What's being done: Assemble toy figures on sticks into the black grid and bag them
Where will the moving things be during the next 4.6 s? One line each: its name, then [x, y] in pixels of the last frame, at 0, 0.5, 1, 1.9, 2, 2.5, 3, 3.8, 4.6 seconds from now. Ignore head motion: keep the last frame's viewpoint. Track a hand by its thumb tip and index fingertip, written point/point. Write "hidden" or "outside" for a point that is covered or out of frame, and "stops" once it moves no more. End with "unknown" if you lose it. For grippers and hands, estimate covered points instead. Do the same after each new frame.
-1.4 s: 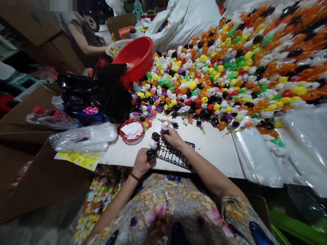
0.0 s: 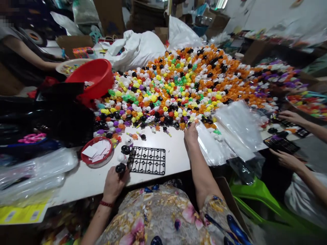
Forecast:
black plastic grid: [147, 161] [146, 160] [146, 153] [146, 154] [148, 152] stops
pale yellow figure on stick: hidden [174, 135] [148, 147] [134, 160] stops
white figure on stick: hidden hidden hidden hidden hidden [177, 128] [135, 148] [134, 152] [134, 152]
right hand: [184, 129]/[187, 125] [174, 136]/[177, 133] [139, 159]/[141, 158] [151, 150]/[151, 147] [170, 135]/[172, 133] [169, 136]/[170, 136] [139, 156]/[135, 153] unknown

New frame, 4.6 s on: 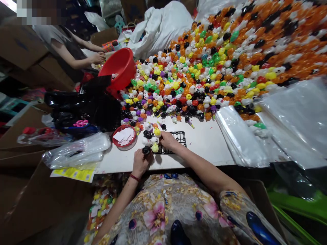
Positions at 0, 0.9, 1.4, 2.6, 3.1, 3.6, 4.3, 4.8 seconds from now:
black plastic grid: [170, 142] [168, 144] [168, 144] [170, 144] [168, 125] [170, 143] stops
white ghost figure on stick: hidden hidden hidden hidden hidden [189, 113] [180, 136] [177, 139]
right hand: [158, 139]/[154, 138] [205, 111]/[207, 111] [196, 112]/[197, 116] [161, 134]/[159, 132] unknown

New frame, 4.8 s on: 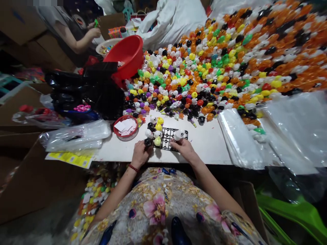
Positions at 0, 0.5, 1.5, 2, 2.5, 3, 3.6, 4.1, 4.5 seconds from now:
black plastic grid: [171, 139] [172, 139] [170, 139] [161, 133] [156, 134] stops
white figure with purple collar on stick: [153, 120] [153, 120] [153, 120] [141, 118] [137, 118] stops
pale yellow figure on stick: [157, 142] [157, 142] [157, 142] [149, 137] [143, 138] stops
white figure on stick: [158, 134] [158, 134] [158, 134] [148, 130] [143, 131] stops
yellow figure on stick: [158, 127] [158, 127] [158, 127] [148, 124] [143, 124] stops
yellow figure on stick: [160, 121] [160, 121] [160, 121] [147, 118] [143, 118] stops
white ghost figure on stick: [179, 135] [168, 143] [163, 144] [155, 139] [150, 139] [152, 137] stops
stick with black collar: hidden hidden hidden [207, 123] [214, 136] stops
left hand: [149, 147]/[150, 146] [150, 147]/[150, 147] [151, 147]/[150, 145] [145, 145]/[144, 145] [138, 148]/[137, 147] [164, 161]/[167, 162] [173, 155]/[176, 144] [171, 151]/[173, 141] [171, 150]/[173, 143]
right hand: [168, 143]/[170, 141] [165, 148]/[163, 147] [190, 126]/[184, 123] [195, 127]/[195, 123] [202, 124]/[198, 121] [216, 110]/[217, 112] [202, 117]/[205, 120] [200, 113]/[201, 116] [209, 94]/[207, 97]

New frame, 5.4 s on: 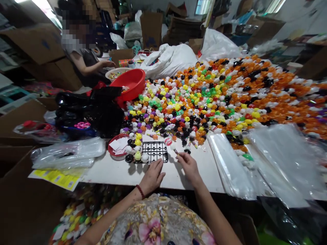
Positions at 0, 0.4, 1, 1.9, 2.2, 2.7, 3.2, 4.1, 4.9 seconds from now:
white figure with purple collar on stick: [132, 136] [130, 141] [129, 142] [129, 142] [129, 142] hidden hidden hidden hidden
pale yellow figure on stick: [137, 156] [132, 151] stops
white ghost figure on stick: [145, 157] [137, 157] stops
yellow-green stick with black collar: [187, 152] [187, 152] hidden hidden hidden [178, 158] [180, 161] [176, 169] [177, 165]
red and white figure on stick: [169, 142] [174, 148] hidden hidden hidden [179, 144] stops
orange pumpkin figure: hidden hidden hidden hidden hidden [164, 153] [167, 160] [167, 166] [171, 164]
left hand: [162, 172]/[164, 161] [155, 173]/[158, 167] [156, 169]/[158, 164] [156, 170]/[158, 165] [156, 171]/[159, 164] [165, 154]/[163, 153] [169, 163]/[167, 159] [170, 165]/[167, 170] [174, 168]/[175, 161]
right hand: [177, 155]/[176, 156] [186, 159]/[183, 157] [165, 140]/[162, 137] [168, 113]/[166, 110] [170, 119]/[170, 116] [176, 149]/[172, 152] [175, 159]/[174, 156] [168, 170]/[172, 169] [162, 144]/[157, 145]

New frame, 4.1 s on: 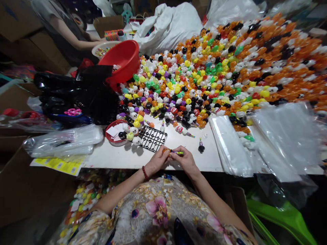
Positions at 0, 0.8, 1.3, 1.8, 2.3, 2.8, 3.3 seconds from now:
small white figure on stick: hidden hidden [173, 118] [171, 141] [168, 144] [168, 145] [169, 138]
left hand: [170, 150]/[168, 154] [174, 152]/[175, 145] [168, 144]/[168, 141] [163, 137]/[162, 139] [163, 138]/[162, 142] [166, 141]/[163, 146] [164, 139]/[164, 140]
right hand: [168, 154]/[173, 153] [162, 129]/[157, 130] [174, 121]/[172, 116] [169, 146]/[168, 136] [172, 148]/[166, 141] [172, 147]/[166, 145] [177, 141]/[173, 138]

